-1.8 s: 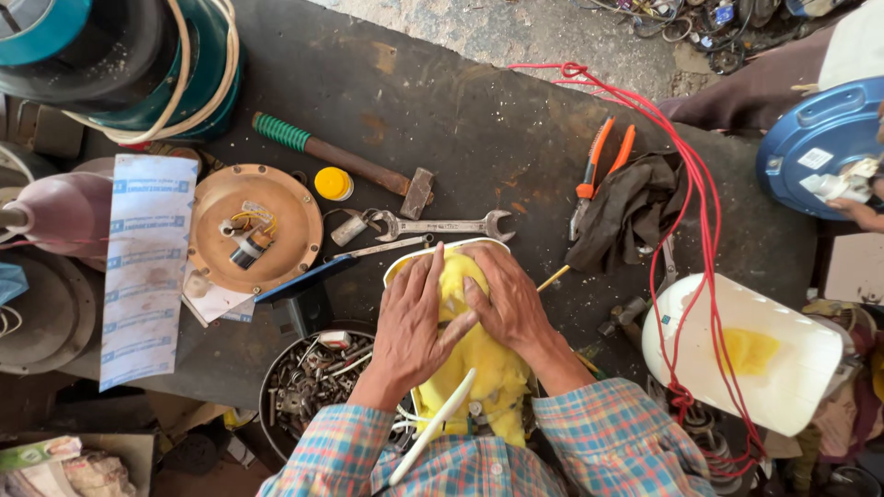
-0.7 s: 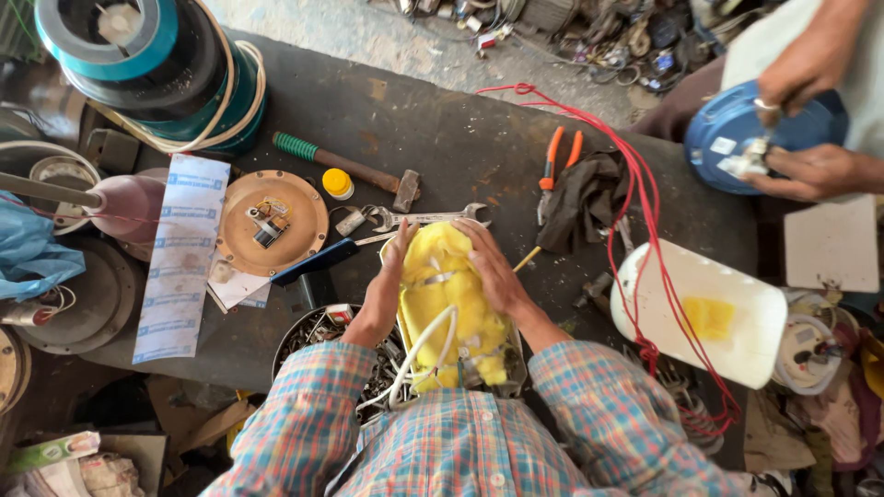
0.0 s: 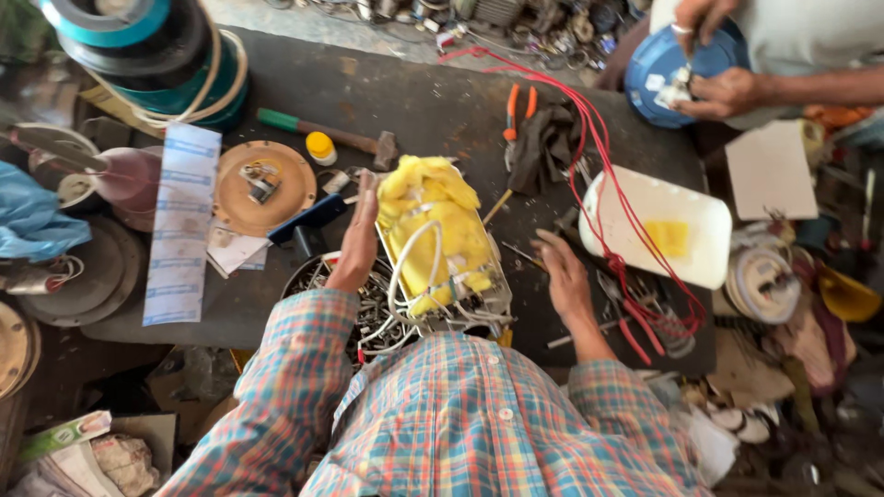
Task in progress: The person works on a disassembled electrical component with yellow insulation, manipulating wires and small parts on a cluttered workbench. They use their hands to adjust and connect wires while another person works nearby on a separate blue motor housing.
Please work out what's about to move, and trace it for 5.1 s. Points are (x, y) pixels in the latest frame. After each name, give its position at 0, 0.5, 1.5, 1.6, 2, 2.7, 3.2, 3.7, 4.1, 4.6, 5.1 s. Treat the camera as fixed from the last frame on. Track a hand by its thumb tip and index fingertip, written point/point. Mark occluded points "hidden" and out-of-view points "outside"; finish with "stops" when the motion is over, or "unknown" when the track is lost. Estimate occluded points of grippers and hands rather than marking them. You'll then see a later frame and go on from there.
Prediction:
white water heater with yellow insulation: (435, 242) (440, 241) (440, 241) (440, 241) (440, 241) (444, 251) (448, 251) (443, 255) (442, 274) (447, 302) (452, 292)
white power cord: (414, 248) (414, 248) (414, 248) (414, 248) (402, 233) (426, 275) (443, 294) (435, 299) (435, 327) (441, 355) (452, 367)
left hand: (369, 192)/(366, 169) (371, 287)/(388, 256) (385, 369)/(396, 315) (387, 352)/(388, 299) (381, 271)/(396, 257) (417, 328)/(425, 293) (429, 343)/(444, 296) (419, 345)/(430, 306) (415, 362)/(425, 339) (431, 382)/(412, 322) (429, 375)/(438, 327)
right hand: (547, 249)/(540, 234) (528, 321)/(529, 302) (493, 345)/(491, 347) (482, 361)/(483, 363) (485, 361)/(482, 357) (469, 346)/(471, 335) (445, 343)/(446, 333) (432, 340)/(436, 334) (431, 361)/(438, 355) (438, 386)/(441, 377) (441, 381)/(447, 370)

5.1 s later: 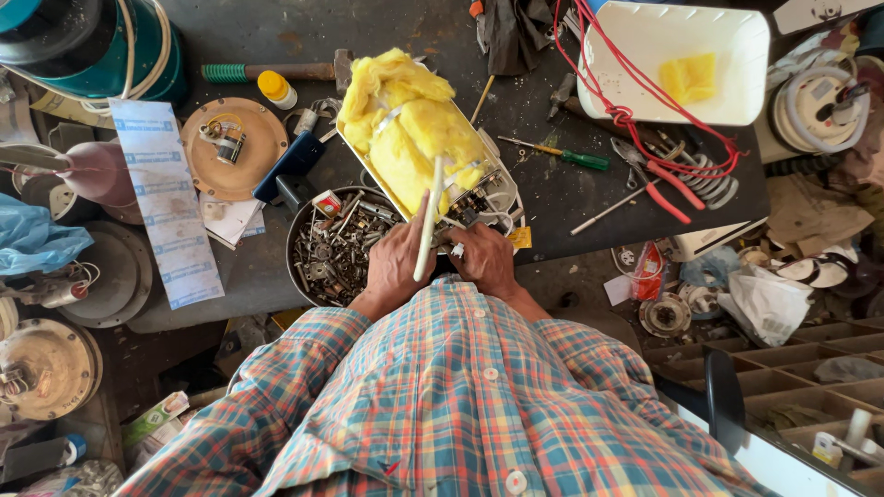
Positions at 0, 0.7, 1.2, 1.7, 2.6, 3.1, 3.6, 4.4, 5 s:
white power cord: (431, 207) (424, 218) (432, 227) (428, 225) (442, 198) (432, 197) (427, 187) (414, 182) (413, 186)
left hand: (429, 247)/(421, 190) (429, 246)/(402, 195) (428, 255)/(415, 197) (427, 249)/(422, 199) (414, 259)/(428, 195) (433, 247)/(415, 181) (430, 244)/(407, 177) (417, 235)/(405, 185) (431, 251)/(402, 187)

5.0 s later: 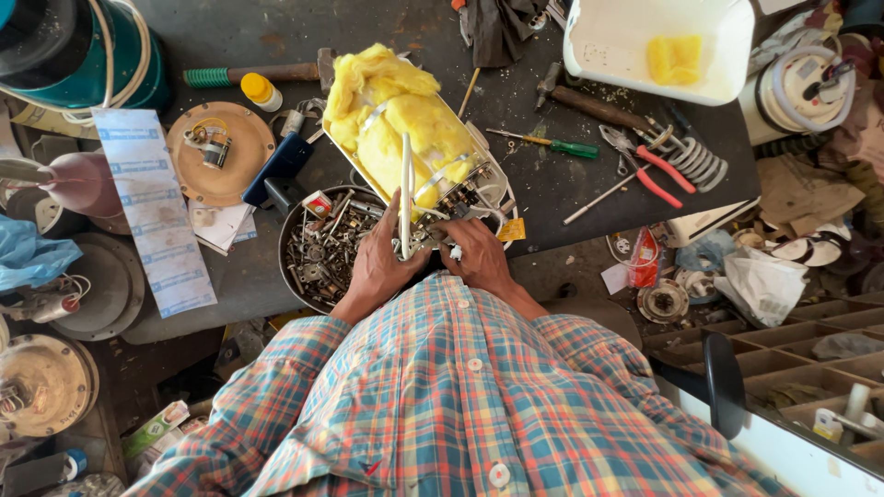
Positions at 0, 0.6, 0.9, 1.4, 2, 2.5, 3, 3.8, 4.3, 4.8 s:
white water heater with yellow insulation: (407, 139) (409, 142) (403, 144) (395, 144) (398, 133) (398, 130) (386, 141) (396, 148) (396, 139) (395, 133)
white power cord: (406, 186) (413, 192) (404, 202) (423, 206) (489, 204) (522, 147) (464, 145) (469, 162) (478, 144) (492, 127)
left hand: (428, 250)/(395, 188) (419, 257)/(402, 194) (419, 273)/(397, 203) (428, 281)/(389, 208) (446, 272)/(397, 212) (451, 276)/(428, 232) (385, 249)/(385, 214) (423, 271)/(409, 249) (433, 270)/(429, 265) (434, 249)/(430, 250)
right hand: (440, 247)/(435, 226) (430, 253)/(435, 237) (430, 257)/(433, 241) (434, 242)/(429, 225) (446, 245)/(447, 236) (459, 208)/(462, 213) (463, 216)/(460, 211) (517, 246)/(500, 213) (463, 264)/(429, 227) (448, 245)/(436, 229)

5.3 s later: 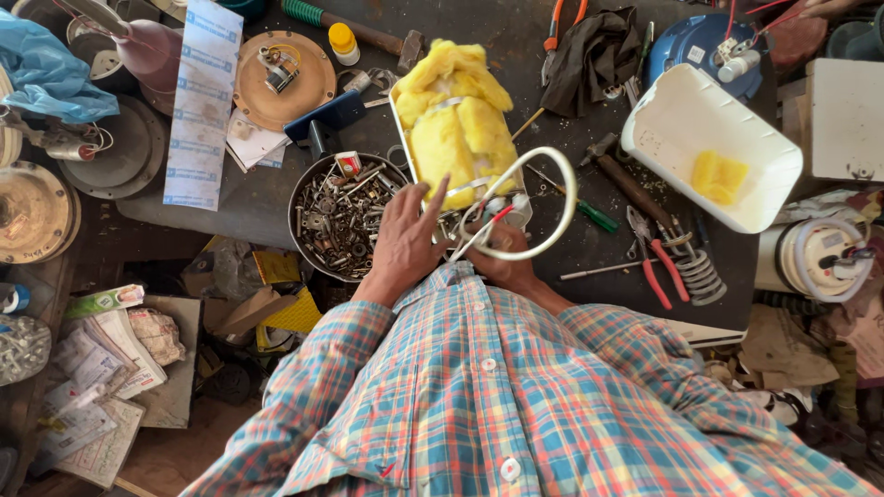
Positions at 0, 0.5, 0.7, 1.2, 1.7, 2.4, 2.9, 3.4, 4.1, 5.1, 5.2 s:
white power cord: (564, 168) (600, 183) (606, 185) (611, 195) (589, 239) (536, 232) (546, 222) (547, 215) (524, 240) (469, 249) (469, 250)
left hand: (455, 245)/(441, 178) (471, 253)/(473, 181) (476, 249)/(490, 173) (465, 234)/(490, 173) (446, 231)/(471, 174) (437, 233)/(463, 178) (442, 238)/(461, 179) (436, 233)/(458, 173) (439, 224)/(463, 158) (448, 199)/(461, 163) (452, 199)/(467, 163)
right hand: (462, 244)/(461, 231) (484, 227)/(489, 228) (485, 226)/(490, 224) (513, 242)/(516, 241) (461, 277)/(467, 268) (441, 264)/(449, 250) (438, 290)/(454, 276) (447, 285)/(453, 275) (512, 271)/(512, 262) (470, 295)/(473, 261) (469, 300)/(472, 269)

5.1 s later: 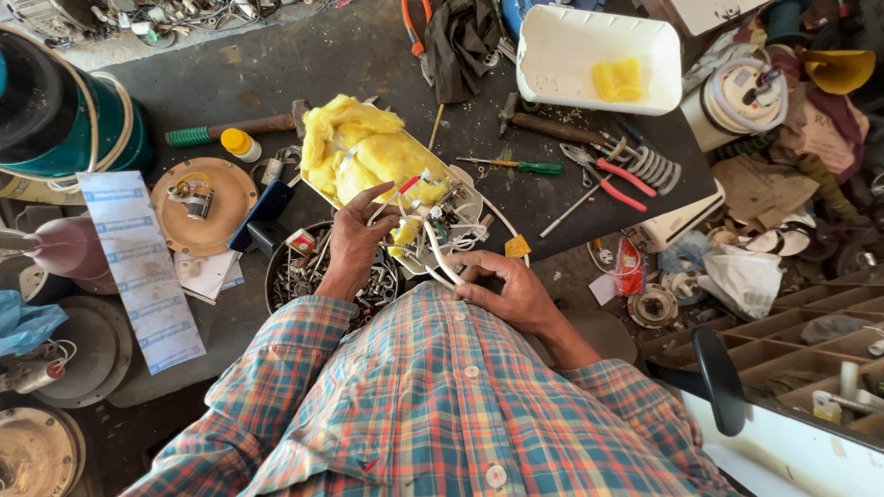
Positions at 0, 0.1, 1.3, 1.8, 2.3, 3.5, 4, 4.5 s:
white power cord: (439, 251) (439, 252) (502, 271) (492, 247) (485, 221) (537, 242) (550, 243) (559, 238)
left hand: (398, 220)/(392, 184) (402, 218)/(398, 181) (373, 223)/(364, 189) (423, 245)/(403, 170) (415, 241)/(405, 181) (412, 228)/(406, 175) (420, 231)/(414, 178) (421, 241)/(419, 186)
right hand: (460, 289)/(446, 259) (462, 293)/(450, 266) (513, 254)/(494, 225) (484, 285)/(477, 246) (441, 266)/(436, 259) (429, 275)/(430, 268) (429, 272)/(441, 272) (443, 266)/(449, 265)

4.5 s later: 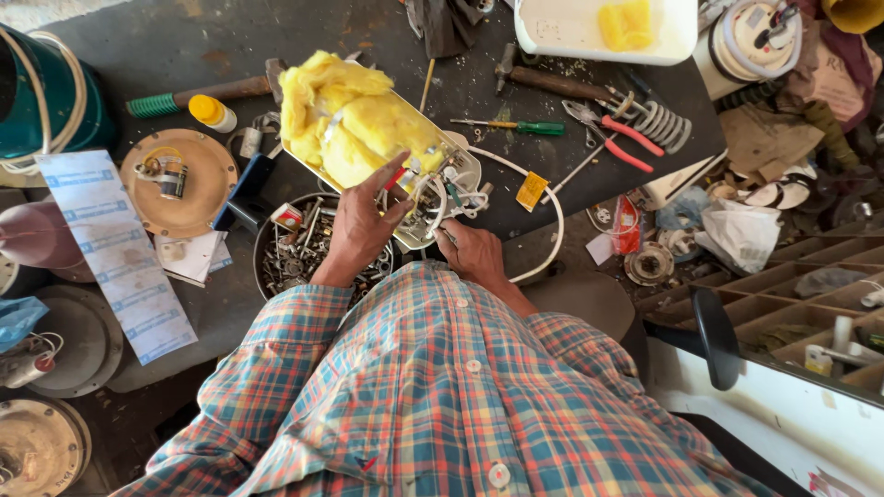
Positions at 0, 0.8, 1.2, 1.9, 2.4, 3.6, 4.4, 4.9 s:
left hand: (410, 208)/(405, 150) (408, 223)/(404, 165) (411, 228)/(413, 172) (419, 234)/(420, 189) (421, 233)/(415, 191) (463, 158)/(460, 160) (503, 177)/(490, 164) (532, 189)/(520, 177)
right hand: (434, 232)/(441, 231) (423, 244)/(434, 242) (431, 236)/(438, 233) (423, 250)/(426, 234) (421, 248)/(423, 238) (411, 247)/(427, 240) (408, 240)/(421, 233) (407, 236)/(424, 236)

